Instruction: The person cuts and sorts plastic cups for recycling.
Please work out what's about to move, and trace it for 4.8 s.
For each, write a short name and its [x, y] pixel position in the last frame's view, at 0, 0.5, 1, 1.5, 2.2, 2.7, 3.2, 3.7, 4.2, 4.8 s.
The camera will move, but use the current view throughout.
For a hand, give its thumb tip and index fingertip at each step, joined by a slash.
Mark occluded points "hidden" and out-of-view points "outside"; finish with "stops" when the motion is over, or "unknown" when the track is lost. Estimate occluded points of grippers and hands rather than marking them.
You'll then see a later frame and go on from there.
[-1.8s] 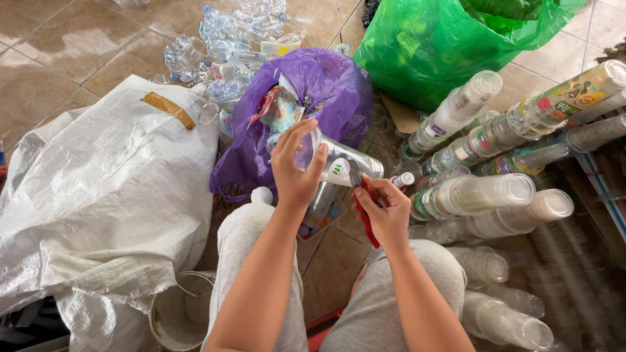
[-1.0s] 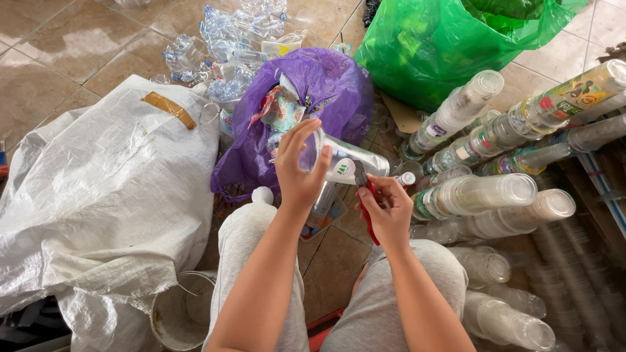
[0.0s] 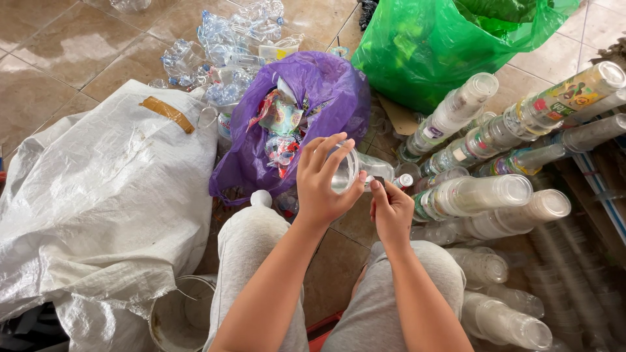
clear plastic cup with round white sticker: [362, 170] [363, 169] [365, 171] [350, 161] [342, 155] [352, 160] [351, 162] [354, 163] [350, 174] [345, 190]
red utility knife: [378, 189] [381, 186] [383, 189] [378, 208] [366, 198] [364, 203] [364, 207] [367, 207] [380, 195] [385, 195]
left hand: [363, 170]/[354, 143] [362, 167]/[354, 148] [362, 166]/[352, 150] [345, 154]/[331, 139] [325, 146]/[308, 126] [336, 151]/[322, 130] [327, 147]/[316, 129] [342, 157]/[327, 137] [346, 161]/[340, 136] [343, 164]/[342, 143]
right hand: [376, 181]/[373, 211] [380, 181]/[377, 211] [382, 181]/[377, 209] [390, 187]/[375, 195] [370, 185]/[373, 173] [369, 184]/[372, 172] [366, 188]/[366, 175] [381, 182]/[370, 185] [385, 180]/[379, 184] [370, 186]/[367, 187]

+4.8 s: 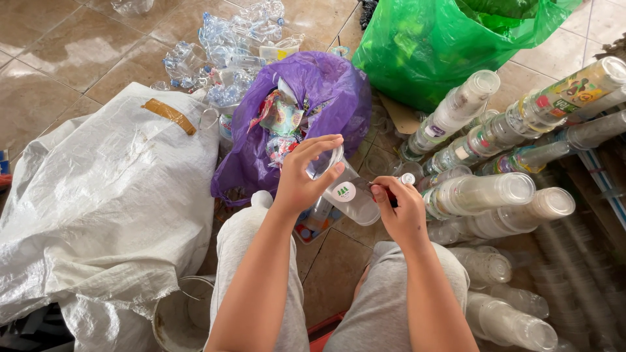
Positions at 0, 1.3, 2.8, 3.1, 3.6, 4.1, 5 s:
clear plastic cup with round white sticker: [347, 190] [353, 182] [355, 172] [355, 172] [353, 165] [343, 154] [343, 146]
red utility knife: [387, 195] [405, 199] [407, 201] [407, 203] [395, 194] [396, 222] [368, 193]
left hand: [345, 164]/[344, 143] [350, 158]/[344, 138] [373, 175]/[363, 145] [375, 178]/[362, 147] [357, 164]/[346, 135] [317, 140]/[303, 122] [320, 139]/[307, 129]
right hand: [373, 186]/[369, 186] [379, 179]/[389, 194] [372, 185]/[403, 204] [373, 187]/[402, 206] [390, 180]/[391, 207] [384, 194]/[392, 203] [363, 195]/[358, 170]

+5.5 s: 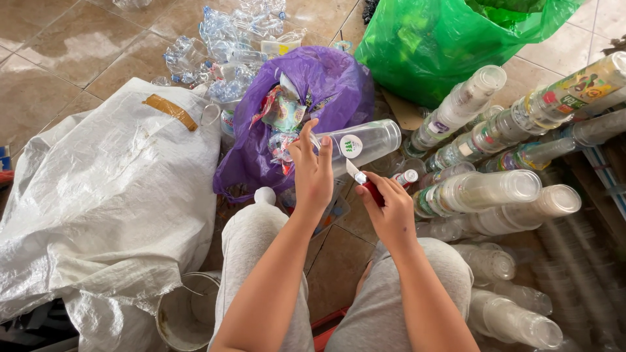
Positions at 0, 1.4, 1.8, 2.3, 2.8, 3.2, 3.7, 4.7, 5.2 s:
clear plastic cup with round white sticker: [356, 144] [366, 141] [357, 139] [362, 139] [366, 142] [366, 146] [363, 144] [365, 137] [373, 139]
left hand: [325, 137]/[317, 123] [333, 144]/[327, 125] [330, 144]/[321, 124] [334, 146]/[328, 129] [336, 146]/[330, 128] [335, 142]/[331, 125] [329, 141]/[323, 121] [328, 144]/[321, 122] [337, 147]/[331, 123]
right hand: [359, 188]/[362, 174] [366, 187]/[366, 179] [361, 186]/[367, 173] [362, 183]/[369, 169] [362, 184]/[370, 171] [370, 185]/[366, 176] [363, 184]/[365, 176] [364, 182]/[374, 175] [369, 180]/[379, 175]

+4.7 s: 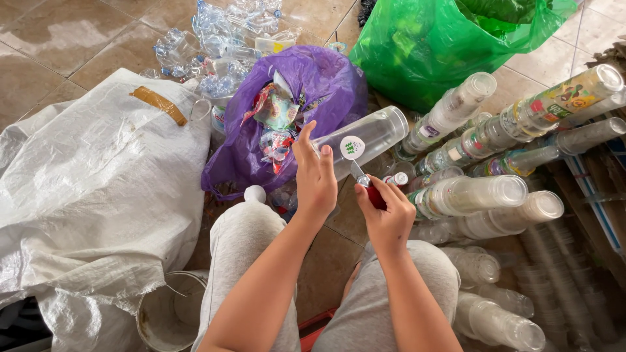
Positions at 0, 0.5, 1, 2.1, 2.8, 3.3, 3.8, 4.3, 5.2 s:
clear plastic cup with round white sticker: [360, 140] [367, 142] [360, 149] [354, 141] [359, 149] [352, 153] [342, 148] [348, 149] [349, 154]
left hand: [323, 146]/[316, 123] [332, 148]/[327, 124] [335, 149]/[329, 118] [324, 146]/[318, 122] [329, 147]/[323, 126] [331, 147]/[322, 112] [333, 149]/[328, 104] [331, 152]/[326, 106] [320, 143]/[316, 114]
right hand: [357, 184]/[367, 177] [362, 182]/[372, 177] [361, 186]/[369, 183] [357, 185]/[365, 183] [359, 183]/[370, 181] [361, 187]/[365, 185] [356, 189]/[362, 187] [355, 191]/[360, 188] [354, 186]/[365, 180]

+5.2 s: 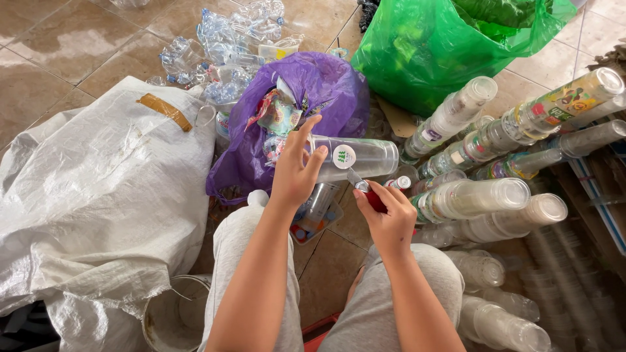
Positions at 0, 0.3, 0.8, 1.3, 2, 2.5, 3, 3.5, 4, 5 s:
clear plastic cup with round white sticker: [351, 158] [352, 161] [346, 164] [350, 158] [356, 163] [344, 163] [345, 161] [352, 161] [365, 162] [358, 160]
left hand: [323, 148]/[319, 120] [324, 149]/[321, 120] [326, 155]/[322, 119] [328, 153]/[322, 118] [328, 152]/[325, 124] [330, 156]/[326, 117] [333, 159]/[331, 114] [326, 154]/[316, 116] [336, 156]/[329, 123] [331, 153]/[321, 122]

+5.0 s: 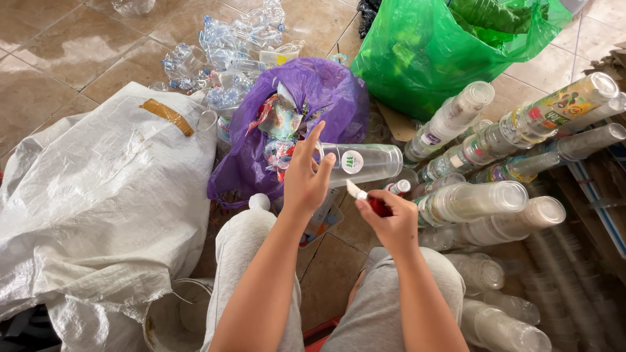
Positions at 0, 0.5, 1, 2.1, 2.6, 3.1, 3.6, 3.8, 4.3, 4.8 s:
clear plastic cup with round white sticker: [358, 163] [370, 161] [372, 162] [367, 162] [375, 166] [373, 163] [373, 163] [373, 164] [373, 162] [365, 159]
left hand: [331, 156]/[321, 126] [341, 161]/[333, 133] [340, 162]/[335, 133] [337, 161]/[330, 133] [347, 166]/[340, 137] [345, 165]/[338, 136] [346, 166]/[339, 137] [347, 166]/[338, 136] [349, 165]/[341, 135] [338, 162]/[329, 131]
right hand: [357, 202]/[367, 198] [362, 194]/[374, 192] [368, 196]/[374, 195] [361, 200]/[373, 195] [364, 197]/[380, 192] [362, 197]/[364, 176] [362, 198]/[361, 176] [363, 198]/[361, 176] [366, 195]/[362, 173] [362, 202]/[391, 177]

